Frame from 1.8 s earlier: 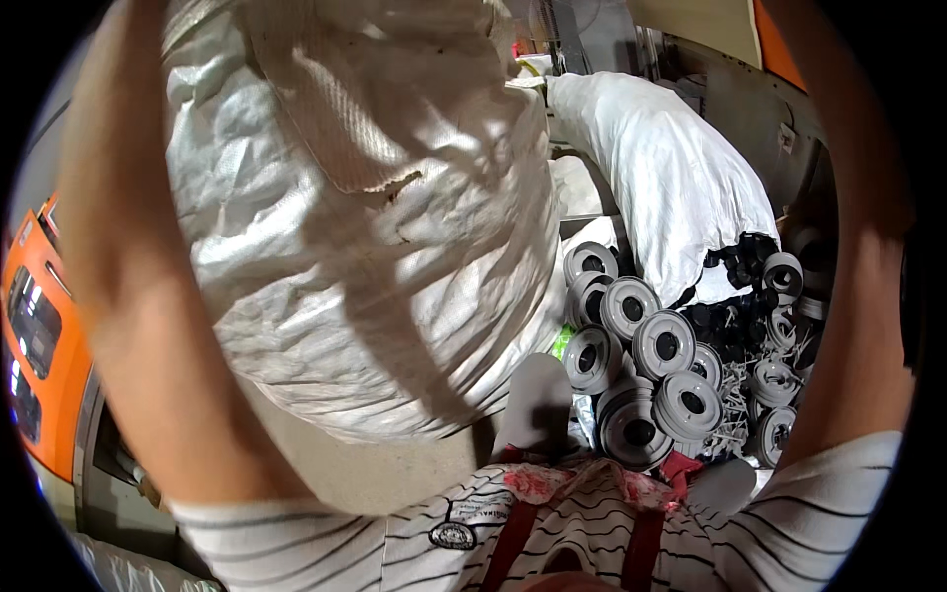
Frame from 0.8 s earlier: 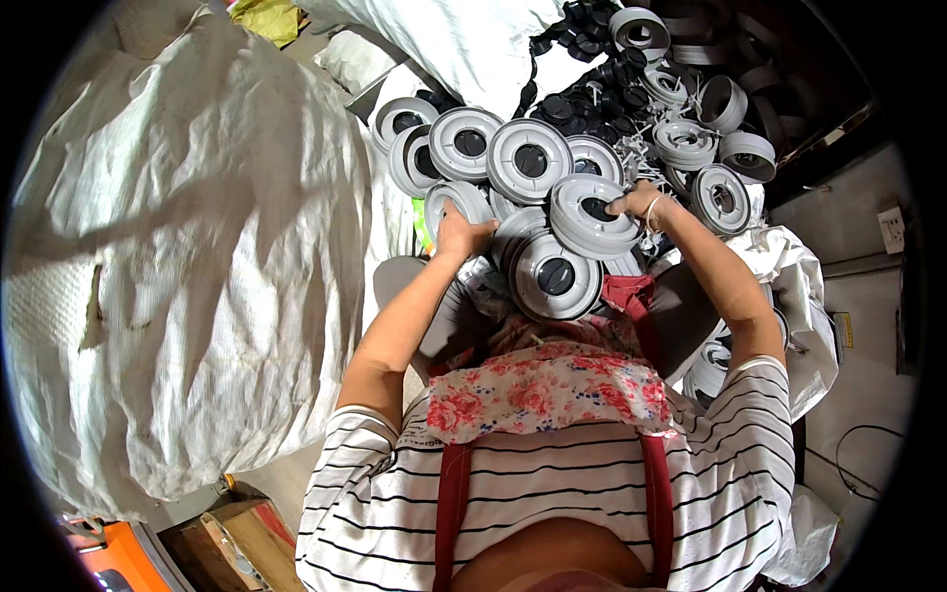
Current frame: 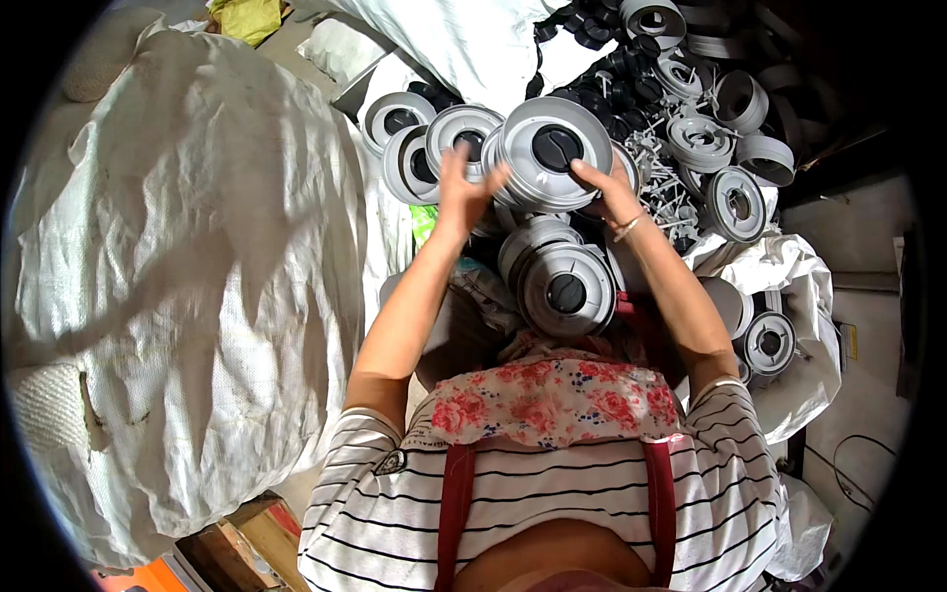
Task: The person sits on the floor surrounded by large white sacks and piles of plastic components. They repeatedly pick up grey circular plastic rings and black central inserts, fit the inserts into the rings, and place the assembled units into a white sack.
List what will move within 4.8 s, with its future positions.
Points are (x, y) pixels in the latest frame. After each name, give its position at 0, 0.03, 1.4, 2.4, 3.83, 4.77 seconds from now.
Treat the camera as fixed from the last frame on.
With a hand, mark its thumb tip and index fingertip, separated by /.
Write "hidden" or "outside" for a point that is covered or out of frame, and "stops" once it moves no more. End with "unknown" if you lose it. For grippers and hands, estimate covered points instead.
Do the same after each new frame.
stack of grey rings with black inserts: (414, 163) (414, 163) (414, 163) (392, 119) (532, 13) hidden
stack of grey rings with black inserts: (600, 201) (600, 201) (600, 201) (594, 106) (720, 72) hidden

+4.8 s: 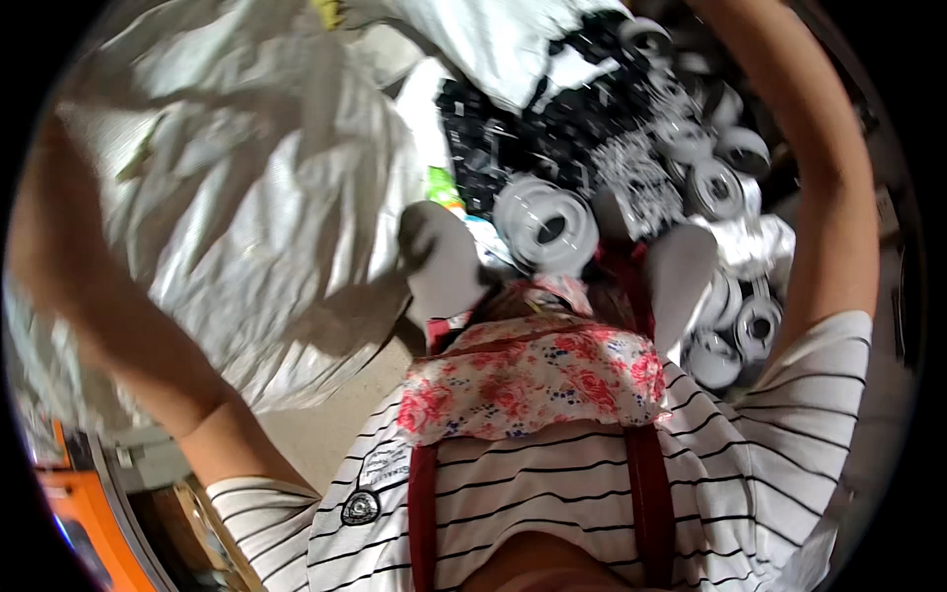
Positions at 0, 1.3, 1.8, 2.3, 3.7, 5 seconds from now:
stack of grey rings with black inserts: (547, 226) (609, 228) hidden hidden hidden hidden
grey plastic ring: hidden (621, 149) (621, 149) (621, 149) (550, 118) (493, 130)
grey plastic ring: hidden hidden hidden hidden (678, 131) (610, 172)
left hand: (208, 61)/(193, 36) (544, 225)/(540, 220) unknown
right hand: outside (626, 242)/(654, 227) unknown

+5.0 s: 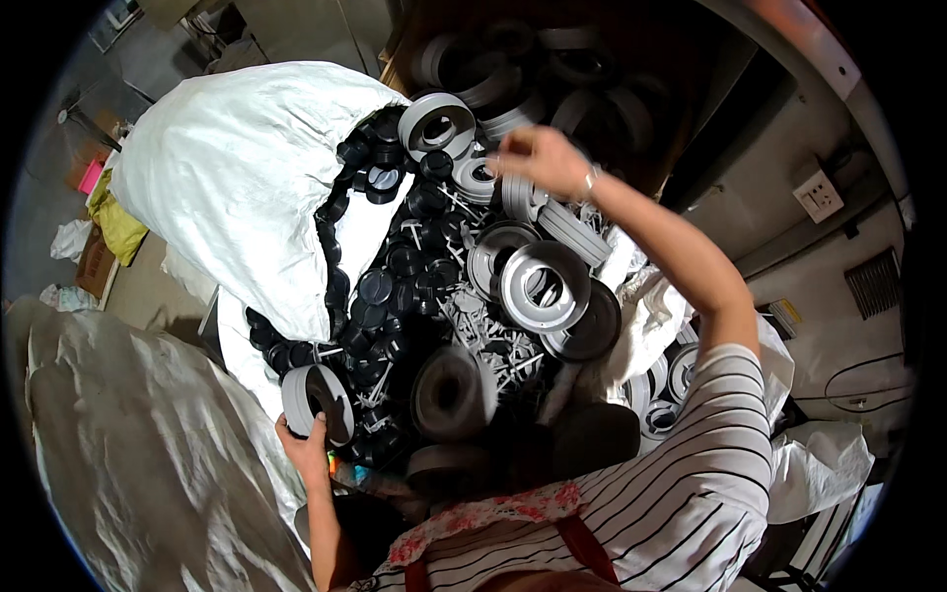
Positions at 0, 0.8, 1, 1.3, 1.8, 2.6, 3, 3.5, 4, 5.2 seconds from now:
grey plastic ring: (317, 404) (323, 389) (325, 395) (321, 402) (318, 393) (310, 403) (311, 396) (310, 415) (300, 444) (265, 471)
grey plastic ring: hidden (535, 149) (552, 216) (467, 350) (423, 388) (423, 388) (423, 388) (423, 388) hidden hidden
grey plastic ring: hidden hidden hidden hidden hidden hidden (601, 177) (465, 234) (468, 235) hidden
grey plastic ring: hidden hidden hidden hidden hidden (600, 312) (600, 312) (600, 312) (561, 286) hidden
grey plastic ring: hidden hidden hidden hidden hidden hidden hidden (411, 475) (411, 475) (402, 432)
left hand: (319, 415)/(290, 411) (320, 415)/(299, 409) (324, 414)/(304, 406) (322, 417)/(297, 408) (318, 417)/(294, 412) (306, 417)/(281, 414) (313, 411)/(289, 407) (317, 409)/(302, 399) (304, 431)/(293, 413) (311, 486)/(256, 451)
right hand: (495, 171)/(507, 157) (549, 143)/(548, 143) (547, 190)/(528, 182) (490, 281)/(477, 265) (498, 141)/(503, 131) (541, 161)/(550, 131) (574, 162)/(575, 149) (457, 244)/(430, 199) (567, 286)/(579, 288) (409, 424)/(412, 393)

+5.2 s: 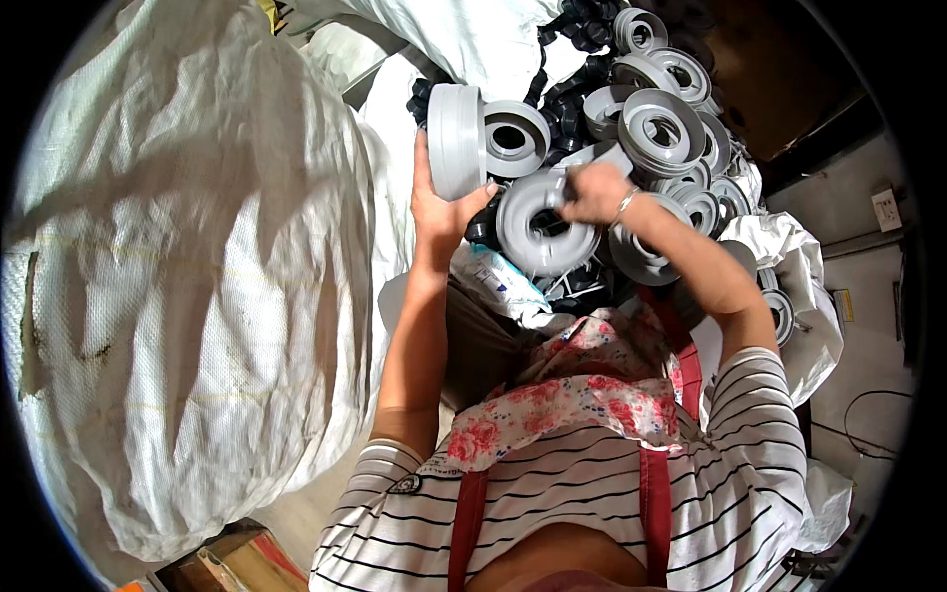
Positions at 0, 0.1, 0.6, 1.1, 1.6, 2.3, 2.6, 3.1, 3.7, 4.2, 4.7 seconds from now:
grey plastic ring: (457, 141) (444, 143) (458, 184) (459, 175) (516, 210) (527, 242) (536, 226) (540, 230) (541, 227) (546, 220) (518, 227)
black round insert: hidden hidden hidden hidden (531, 212) (538, 247) (566, 239) hidden hidden hidden hidden
grey plastic ring: (546, 222) (570, 153) (586, 191) stops
left hand: (491, 185)/(443, 132) (478, 181)/(436, 144) (398, 171)/(421, 166) (413, 165)/(434, 163) (534, 242)/(529, 217) (567, 276)/(559, 249) (573, 297)/(565, 265) (556, 307)/(556, 236) (544, 303)/(544, 234) (576, 294)/(561, 230) (559, 303)/(543, 244)
right hand: (570, 205)/(584, 180) (599, 143)/(625, 124) (519, 236)/(520, 224) (529, 222)/(531, 213) (552, 216)/(558, 189) (556, 280)/(572, 232) (574, 275)/(587, 220) (582, 255)/(574, 207) (576, 265)/(579, 208) (566, 262)/(581, 210) (572, 256)/(559, 233)

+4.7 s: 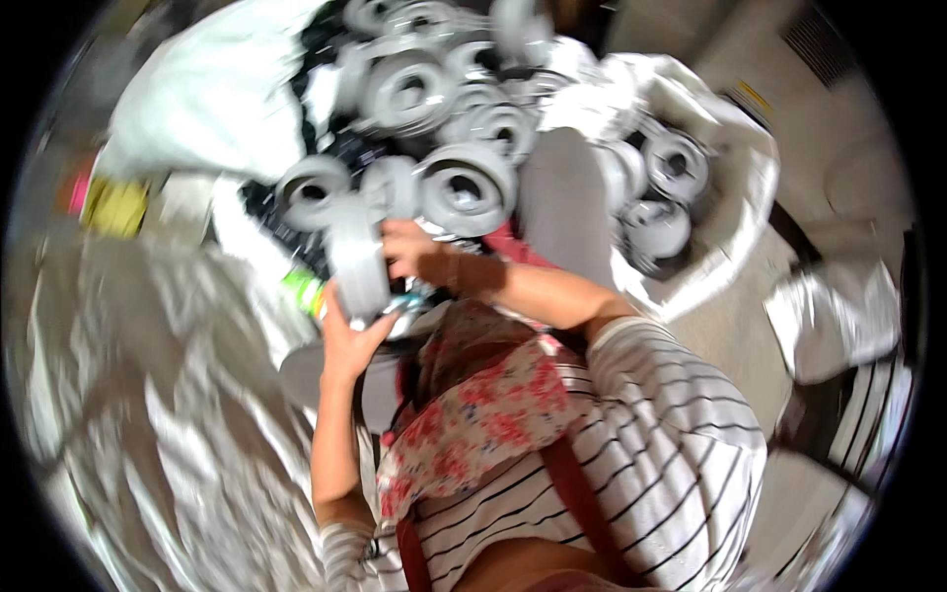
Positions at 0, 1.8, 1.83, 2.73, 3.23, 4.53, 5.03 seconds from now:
grey plastic ring: (357, 259) (335, 269) stops
grey plastic ring: hidden (670, 145) (669, 141) (582, 169) (578, 171) (522, 168) (465, 175)
left hand: (391, 311)/(348, 274) (384, 281)/(362, 258) (385, 280)/(364, 257) (520, 176)/(542, 167) (549, 163)/(573, 168) (478, 173)/(496, 172) (408, 162)/(437, 155)
right hand: (370, 269)/(355, 256) (678, 169)/(699, 162) (677, 170)/(700, 161) (646, 178)/(607, 168) (633, 170)/(588, 178) (602, 183)/(590, 196) (568, 205)/(555, 210)

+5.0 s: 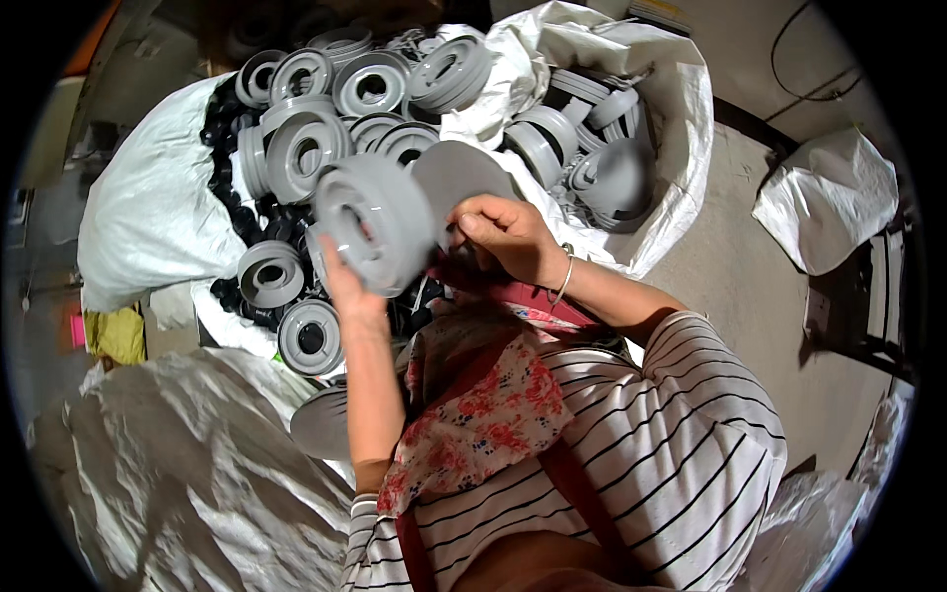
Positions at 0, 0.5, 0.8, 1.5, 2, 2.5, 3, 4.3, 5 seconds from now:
grey plastic ring: (376, 222) (283, 255) (308, 242) stops
grey plastic ring: (610, 178) (610, 178) (602, 175) (573, 148) (520, 154) (528, 170) (544, 189) (615, 185) (596, 196)
left hand: (320, 234)/(346, 212) (242, 305)/(252, 306) (260, 295)/(256, 293) (443, 199)/(440, 178) (489, 195)/(505, 186) (488, 200)/(514, 194) (511, 204)/(510, 190) (467, 130)/(449, 117) (448, 102)/(450, 99)
right hand: (467, 223)/(460, 230) (588, 189)/(603, 189) (614, 175)/(624, 189) (588, 164)/(582, 147) (520, 229)/(523, 212) (547, 244)/(556, 231) (573, 228)/(575, 216) (625, 184)/(633, 187) (687, 147)/(700, 160)

